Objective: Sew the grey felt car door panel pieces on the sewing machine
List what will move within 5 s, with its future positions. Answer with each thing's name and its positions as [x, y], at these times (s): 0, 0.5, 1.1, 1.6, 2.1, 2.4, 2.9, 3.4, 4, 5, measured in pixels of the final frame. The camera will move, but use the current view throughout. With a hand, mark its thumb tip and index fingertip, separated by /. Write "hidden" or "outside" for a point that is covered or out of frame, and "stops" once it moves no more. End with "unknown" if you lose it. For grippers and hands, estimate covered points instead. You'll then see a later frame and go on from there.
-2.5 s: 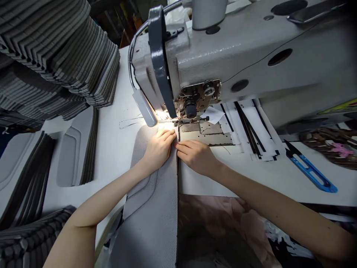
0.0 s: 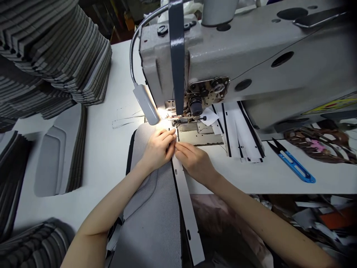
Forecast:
long grey felt panel: [152, 203] [154, 202] [152, 196] [153, 186] [153, 172] [154, 166] [153, 156] [150, 147] [147, 138] [145, 137]
white strip with black edge: [187, 199] [186, 195] [180, 186] [179, 173] [177, 157] [176, 149] [175, 143] [175, 135] [174, 130] [174, 129]
left hand: [174, 142]/[178, 141] [173, 141]/[177, 139] [175, 137]/[177, 137] [174, 135]/[177, 136] [175, 139]/[179, 140] [176, 134]/[177, 136] [176, 134]/[177, 137] [176, 140]/[179, 142] stops
right hand: [178, 151]/[174, 154] [183, 150]/[177, 156] [182, 169]/[174, 149] [181, 166]/[178, 147] [182, 162]/[176, 145] [181, 173]/[179, 149] [180, 166]/[178, 146] [179, 163]/[176, 142] [177, 156]/[185, 130] [178, 147]/[183, 121]

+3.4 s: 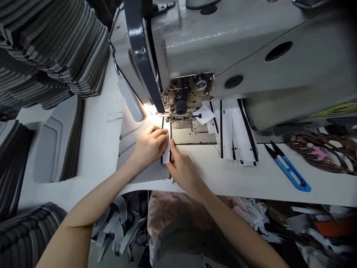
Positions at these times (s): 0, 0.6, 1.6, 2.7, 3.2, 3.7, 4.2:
long grey felt panel: [141, 143] [138, 134] [135, 133] [135, 128] [131, 123] [130, 118] [129, 119]
white strip with black edge: [167, 132] [167, 127] [166, 126] [167, 124] [164, 121] hidden hidden
left hand: [167, 137]/[170, 139] [168, 134]/[170, 137] [166, 137]/[169, 139] [162, 130]/[169, 130] [158, 130]/[167, 128] [159, 120]/[163, 123] [156, 121]/[162, 126]
right hand: [168, 160]/[169, 139] [167, 153]/[178, 128] [170, 144]/[177, 118] [177, 144]/[168, 143] [176, 134]/[166, 128] [176, 137]/[166, 132] [175, 137]/[167, 133]

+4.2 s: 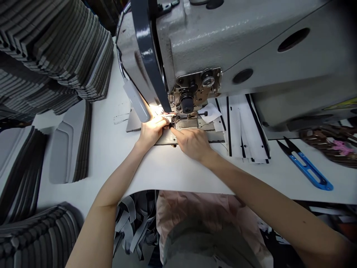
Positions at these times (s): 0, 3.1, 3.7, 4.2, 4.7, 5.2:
short grey felt panel with black face: [67, 144] [75, 163] [149, 209] [152, 200] [150, 195] [151, 185]
orange leather strip: hidden [226, 203] hidden hidden [176, 200] [179, 192]
left hand: [162, 121]/[168, 125] [85, 180]/[92, 168] [141, 137]/[148, 136] [160, 135]/[159, 129] [162, 134]/[158, 129] [170, 124]/[166, 120]
right hand: [181, 136]/[172, 132] [201, 178]/[193, 167] [159, 171]/[153, 149] [166, 169]/[161, 148] [165, 169]/[159, 151] [170, 160]/[167, 143]

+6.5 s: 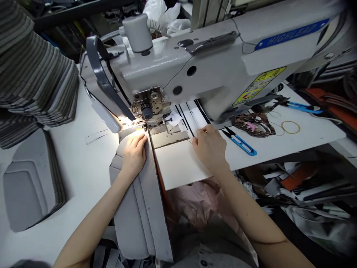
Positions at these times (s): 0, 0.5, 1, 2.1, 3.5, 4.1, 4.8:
short grey felt panel with black face: [139, 197] [140, 202] [137, 201] [136, 194] [138, 183] [134, 176] [131, 166]
white strip with black edge: [189, 125] [189, 127] [152, 200] [157, 184] [155, 173] [151, 165] [148, 156]
left hand: [142, 144]/[149, 138] [142, 146]/[149, 138] [137, 145]/[142, 141] [149, 143]/[151, 143] [153, 166]/[156, 154] [148, 157]/[154, 145] [146, 152]/[153, 142]
right hand: [197, 136]/[198, 134] [194, 136]/[197, 138] [142, 212]/[156, 222] [167, 205]/[172, 215] [170, 212]/[161, 184] [167, 199]/[156, 175] [157, 184]/[153, 166]

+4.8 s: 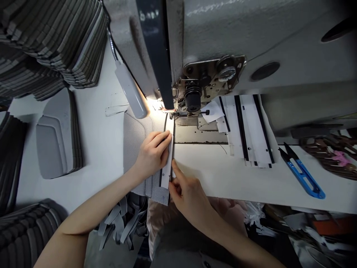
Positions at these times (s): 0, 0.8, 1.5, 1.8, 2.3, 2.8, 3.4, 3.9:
short grey felt panel with black face: [146, 155] [146, 138] [145, 129] [145, 125] [146, 123] [146, 119] [151, 112] [153, 109]
white strip with black edge: [167, 149] [169, 134] [170, 125] [170, 123] [170, 123] [170, 121] [169, 118] hidden
left hand: [167, 145]/[177, 136] [167, 140]/[177, 132] [170, 135]/[175, 131] [170, 133]/[172, 135] [166, 140]/[175, 139] [164, 132]/[175, 129] [163, 125]/[170, 125] [163, 118]/[168, 118]
right hand: [170, 183]/[169, 160] [169, 171]/[169, 150] [171, 154]/[175, 130] [174, 146]/[177, 123] [181, 147]/[177, 154] [180, 142]/[175, 145] [182, 131]/[173, 131] [181, 133]/[171, 125]

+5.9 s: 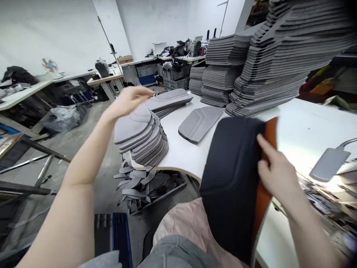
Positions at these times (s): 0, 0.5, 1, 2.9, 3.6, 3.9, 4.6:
short grey felt panel with black face: [233, 185] [218, 190] [218, 181] [217, 177] [244, 164] [252, 164] [248, 163]
orange leather strip: [264, 182] [242, 180] [253, 198] hidden hidden hidden hidden
long grey felt panel: [166, 99] [166, 99] hidden [242, 201] [240, 199] [246, 203] [236, 200]
white strip with black edge: hidden hidden hidden outside outside outside [292, 257]
left hand: [147, 101]/[149, 100] [129, 85]/[125, 86] unknown
right hand: [261, 159]/[257, 135] [233, 164]/[237, 155] [251, 174]/[255, 166] [300, 213]/[281, 213] [289, 211]/[278, 210] outside [310, 218]/[291, 207]

